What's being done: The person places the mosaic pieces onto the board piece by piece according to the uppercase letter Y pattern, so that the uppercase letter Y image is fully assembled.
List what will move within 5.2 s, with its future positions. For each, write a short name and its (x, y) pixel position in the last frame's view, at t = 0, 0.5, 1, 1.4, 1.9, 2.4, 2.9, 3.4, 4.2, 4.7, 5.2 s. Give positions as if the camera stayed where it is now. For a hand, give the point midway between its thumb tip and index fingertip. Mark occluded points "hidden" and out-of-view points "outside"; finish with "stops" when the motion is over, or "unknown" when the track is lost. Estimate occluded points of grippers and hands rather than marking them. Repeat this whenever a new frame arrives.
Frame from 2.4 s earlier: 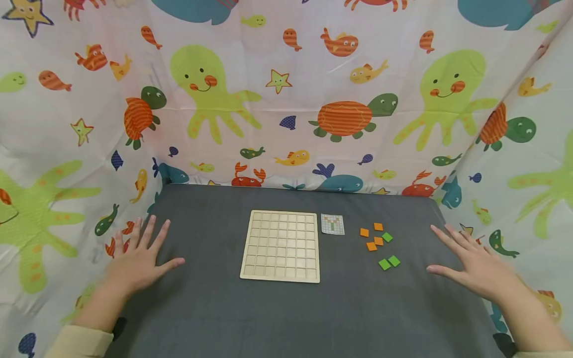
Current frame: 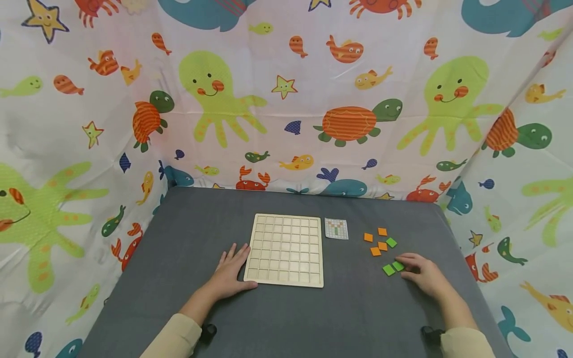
green square mosaic tile: (397, 266) (397, 267) (397, 268) (400, 266) (395, 258) (385, 255) (375, 253) (363, 255) (349, 254) (340, 254) (331, 253)
right hand: (396, 265) (398, 267) (396, 267) (399, 264) (395, 258) (386, 255) (375, 254) (364, 255) (350, 255) (341, 255) (332, 254)

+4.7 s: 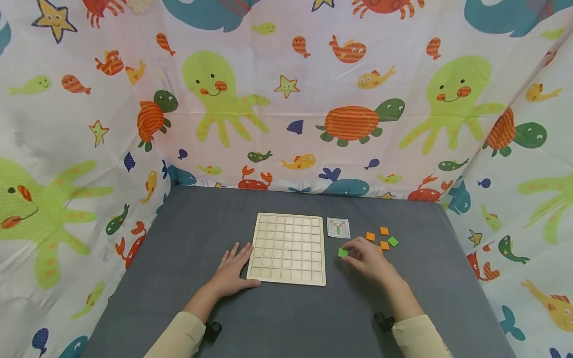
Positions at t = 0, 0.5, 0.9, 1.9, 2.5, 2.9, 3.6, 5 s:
green square mosaic tile: (343, 253) (334, 251) (327, 252) (312, 255) (304, 257) (295, 259) (287, 262) (287, 263)
right hand: (343, 254) (335, 253) (328, 253) (314, 256) (305, 258) (296, 259) (289, 262) (293, 259)

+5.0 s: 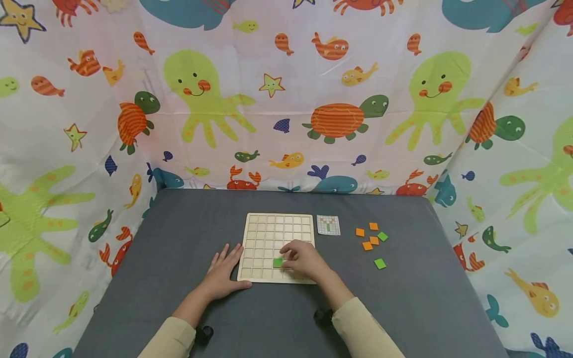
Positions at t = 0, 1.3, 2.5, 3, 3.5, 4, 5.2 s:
green square mosaic tile: (380, 264) (380, 264) (380, 264) (380, 264) (380, 264) (378, 264) (357, 251)
right hand: (283, 258) (339, 247) (377, 252) (382, 254) (379, 261) (377, 264) (358, 251)

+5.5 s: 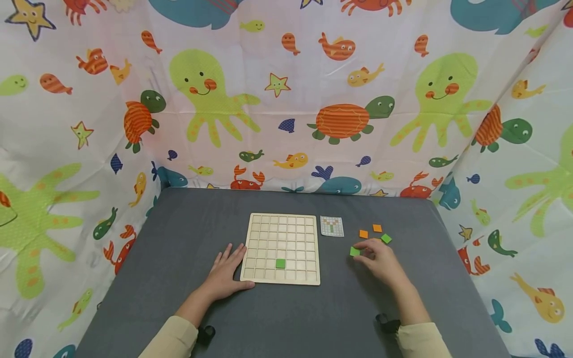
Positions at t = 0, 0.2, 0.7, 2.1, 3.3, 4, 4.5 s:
green square mosaic tile: (355, 252) (349, 252) (334, 250) (306, 251) (283, 251) stops
right hand: (355, 253) (349, 252) (335, 250) (307, 251) (285, 251) stops

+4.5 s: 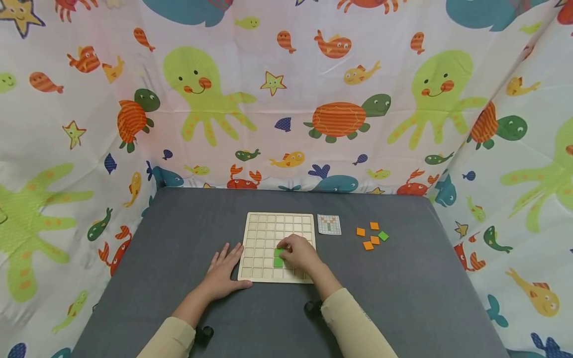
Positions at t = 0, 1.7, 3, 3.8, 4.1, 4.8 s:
right hand: (281, 250) (282, 251) (306, 239) (335, 233) (346, 233) (371, 230)

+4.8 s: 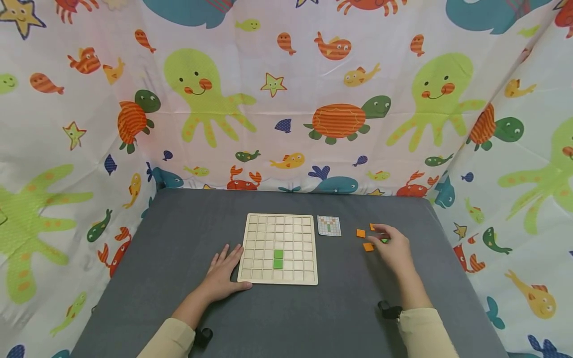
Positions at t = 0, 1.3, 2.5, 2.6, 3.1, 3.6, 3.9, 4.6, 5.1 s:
green square mosaic tile: (384, 240) (383, 236) (377, 228) (373, 227) (355, 225) (336, 227) (328, 228) (310, 230) (299, 234)
right hand: (372, 231) (384, 235) (377, 227) (374, 226) (355, 226) (337, 227) (328, 227) (310, 231) (300, 235)

